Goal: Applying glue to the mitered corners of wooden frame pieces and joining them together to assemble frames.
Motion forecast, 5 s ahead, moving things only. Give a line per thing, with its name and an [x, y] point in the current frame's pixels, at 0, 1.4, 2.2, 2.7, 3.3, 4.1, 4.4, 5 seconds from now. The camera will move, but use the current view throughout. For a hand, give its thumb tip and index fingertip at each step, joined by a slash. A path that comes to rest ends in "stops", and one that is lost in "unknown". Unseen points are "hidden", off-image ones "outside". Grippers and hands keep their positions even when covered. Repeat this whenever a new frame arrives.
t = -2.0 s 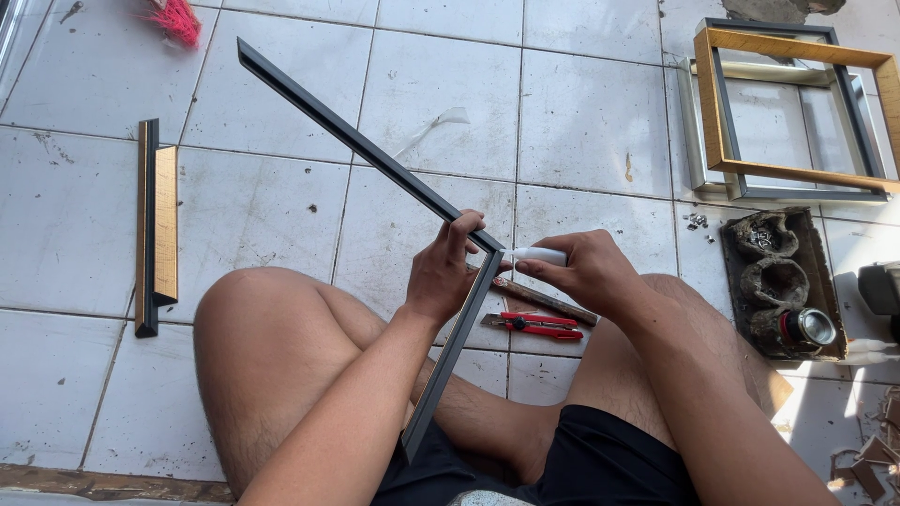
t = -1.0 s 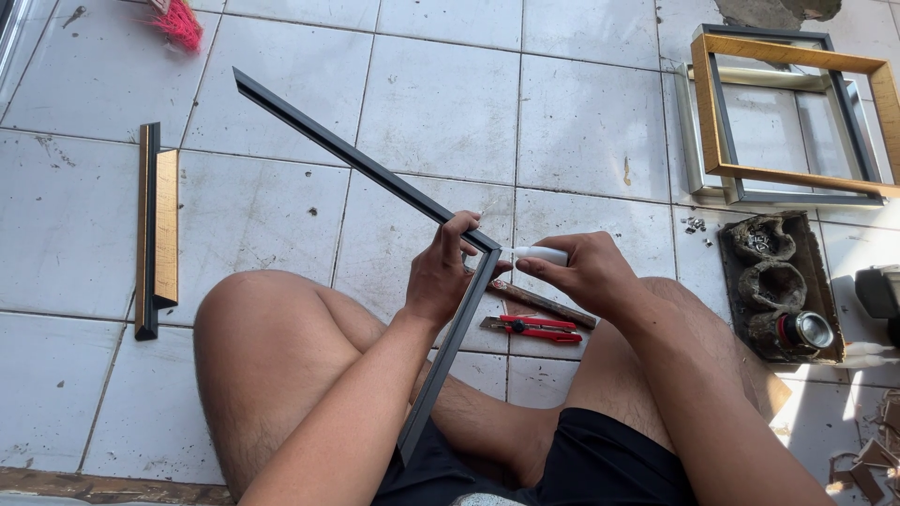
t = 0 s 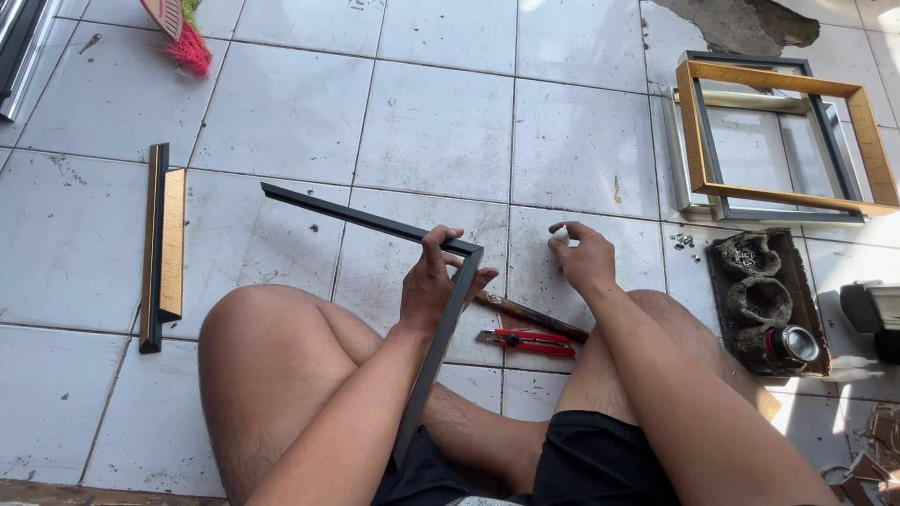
L-shaped gold and black frame half: [419, 235] [425, 230] [424, 241] [427, 244] [426, 246] [418, 254] stops
wooden-handled hammer: [520, 312] [520, 312] [520, 312] [520, 312] [520, 312] [468, 295] [481, 344] [481, 351]
red utility knife: [530, 342] [530, 342] [530, 342] [530, 342] [530, 342] [530, 342] [518, 366] [519, 368]
left hand: [492, 269]/[452, 234] [446, 252]/[436, 236] [446, 252]/[441, 254] [446, 253]/[442, 260] [447, 251]/[441, 262] [421, 252]/[422, 254] [421, 251]/[422, 254] [413, 247]/[415, 254]
right hand: [554, 245]/[558, 233] [519, 244]/[510, 239] [501, 237]/[492, 247] [501, 236]/[491, 252] [498, 238]/[488, 255] [479, 288]/[471, 257] [459, 332]/[451, 328] [472, 301]/[454, 270]

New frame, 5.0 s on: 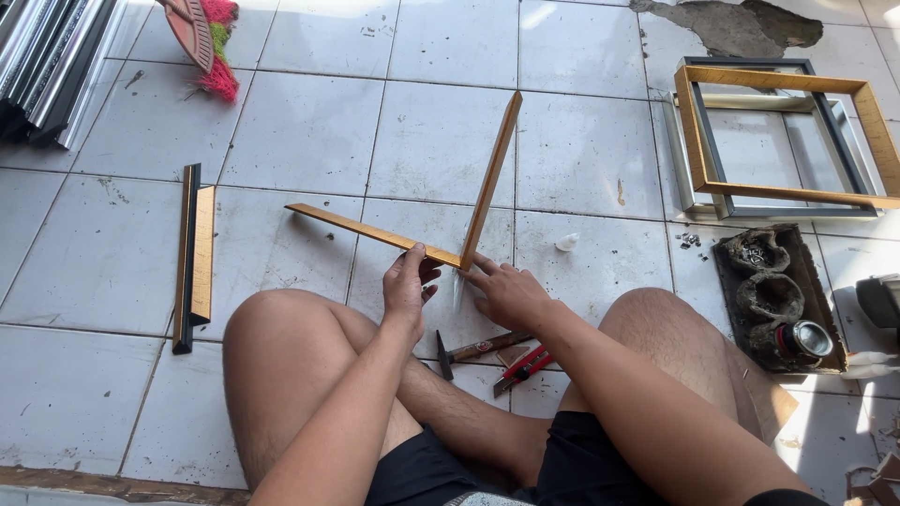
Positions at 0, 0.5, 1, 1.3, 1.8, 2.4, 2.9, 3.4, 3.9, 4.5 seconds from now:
L-shaped gold and black frame half: [426, 252] [426, 254] [439, 249] [453, 224] [433, 216] stops
long gold and black frame strip: [187, 257] [187, 257] [187, 257] [187, 257] [187, 257] [174, 253] [164, 211] [403, 264] [421, 270] hidden
short gold and black frame strip: [204, 253] [204, 253] [204, 253] [204, 253] [204, 253] [200, 253] [187, 212] [415, 247] [440, 247] [425, 230]
left hand: [423, 246]/[426, 254] [429, 251]/[431, 258] [443, 250]/[429, 252] [457, 256]/[450, 251] [382, 220]/[398, 240] [207, 305]/[170, 290] [231, 223]/[233, 232] [441, 247]/[433, 256] [434, 266]/[410, 270] [465, 270]/[455, 250]
right hand: [481, 297]/[463, 270] [468, 288]/[470, 298] [489, 256]/[477, 276] [503, 239]/[493, 246] [483, 256]/[484, 279] [478, 281]/[476, 294] [473, 290]/[472, 297] [460, 265]/[461, 257] [483, 268]/[484, 260] [471, 281]/[474, 256]

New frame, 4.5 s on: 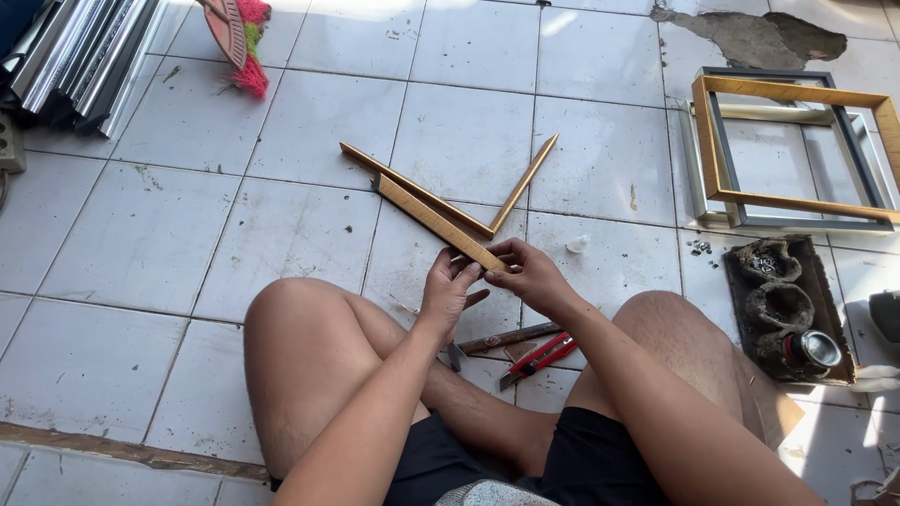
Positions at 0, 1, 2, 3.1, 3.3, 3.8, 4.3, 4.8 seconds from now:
short gold and black frame strip: [440, 225] [431, 221] [433, 229] [438, 229] [438, 230] [402, 259] [413, 260] [415, 266]
clear plastic film strips: hidden hidden hidden hidden hidden [465, 261] [466, 285] [425, 264]
left hand: [478, 266]/[469, 246] [475, 265]/[455, 251] [477, 265]/[454, 262] [487, 263]/[458, 258] [488, 264]/[458, 256] [446, 267]/[421, 264] [461, 257]/[478, 279] [430, 265]/[437, 262]
right hand: [483, 277]/[487, 252] [488, 283]/[484, 265] [483, 288]/[480, 271] [486, 283]/[485, 269] [488, 280]/[491, 268] [521, 271]/[512, 270] [475, 285]/[476, 299] [507, 278]/[503, 254]

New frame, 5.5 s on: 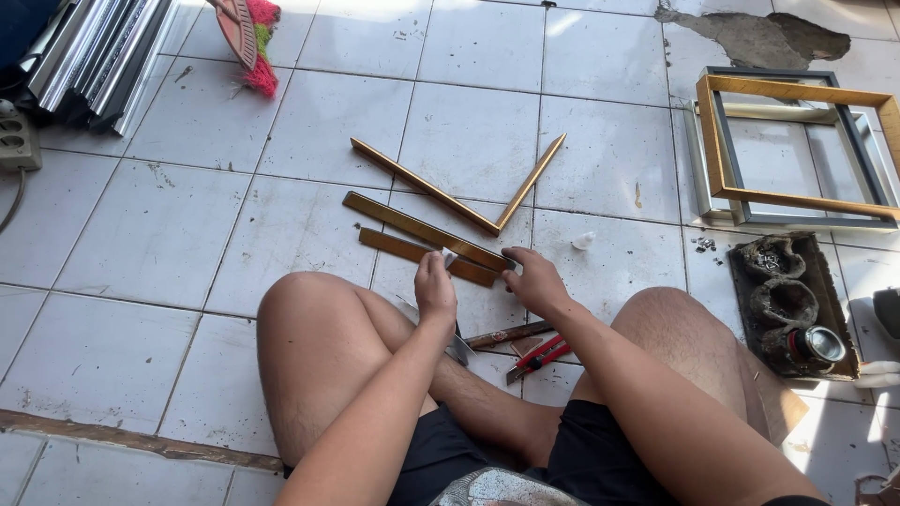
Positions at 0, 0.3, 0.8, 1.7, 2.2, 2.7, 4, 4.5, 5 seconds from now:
clear plastic film strips: [447, 257] [428, 256] [394, 255] [449, 266] [445, 257] [469, 274] [460, 267] [526, 245] [510, 265]
left hand: [438, 252]/[451, 257] [496, 255]/[502, 273] [400, 246]/[404, 258] [405, 271]/[429, 270] [442, 255]/[475, 267] [475, 275]/[486, 292] [487, 272]/[499, 292] [506, 276]/[507, 303] [483, 278]/[478, 270]
right hand: [507, 273]/[505, 249] [490, 281]/[467, 247] [458, 345]/[470, 336] [485, 280]/[483, 273] [465, 290]/[465, 312] [473, 275]/[481, 271] [483, 264]/[477, 285] [534, 241]/[525, 255] [549, 222]/[535, 256]

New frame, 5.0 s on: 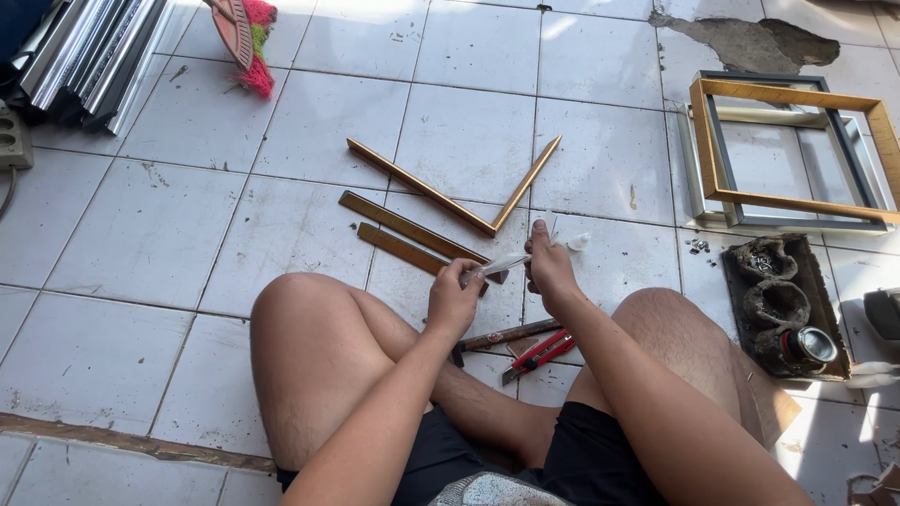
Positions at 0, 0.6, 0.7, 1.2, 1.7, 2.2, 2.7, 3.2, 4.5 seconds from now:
clear plastic film strips: [506, 261] [462, 262] [460, 269] [474, 284] [486, 274] [486, 277] [498, 274] [500, 281] [479, 269]
left hand: [480, 274]/[475, 267] [467, 264]/[469, 270] [446, 257]/[449, 268] [482, 293]/[477, 305] [482, 288]/[485, 308] [483, 288]/[483, 287] [491, 277]/[496, 275] [494, 279]/[496, 279] [482, 273]/[477, 269]
right hand: [545, 218]/[531, 252] [466, 260]/[479, 275] [455, 273]/[468, 280] [469, 279]/[471, 276] [482, 261]/[484, 274] [491, 249]/[490, 288] [495, 237]/[501, 274] [489, 241]/[500, 275] [483, 274]/[481, 262]

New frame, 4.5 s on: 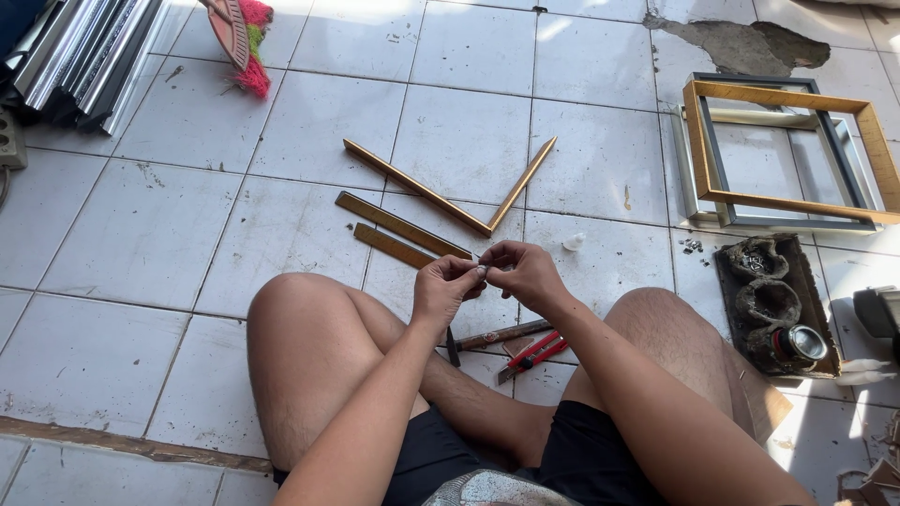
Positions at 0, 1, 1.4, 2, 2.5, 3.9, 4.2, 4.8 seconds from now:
L-shaped gold and black frame half: [451, 209] [451, 209] [451, 209] [451, 209] [451, 209] [455, 185] [453, 173] [453, 173]
long gold and black frame strip: [416, 236] [416, 236] [416, 236] [416, 236] [416, 236] [416, 236] [421, 241] [428, 212]
short gold and black frame strip: [416, 259] [416, 259] [416, 259] [416, 259] [416, 259] [546, 175] [532, 168] [532, 160]
clear plastic film strips: [480, 268] [488, 267] [486, 268] [474, 255] [331, 248] stops
left hand: [483, 272]/[478, 268] [476, 272]/[481, 265] [477, 276]/[479, 271] [457, 263]/[455, 259] [405, 249]/[372, 237] [476, 198]/[484, 195] [479, 263]/[499, 245] [485, 231]/[493, 227]
right hand: [484, 273]/[483, 261] [495, 269]/[493, 249] [494, 271]/[487, 253] [495, 264]/[506, 246] [501, 265]/[505, 255] [540, 216]/[531, 242] [526, 211]/[530, 248] [523, 207]/[525, 236]

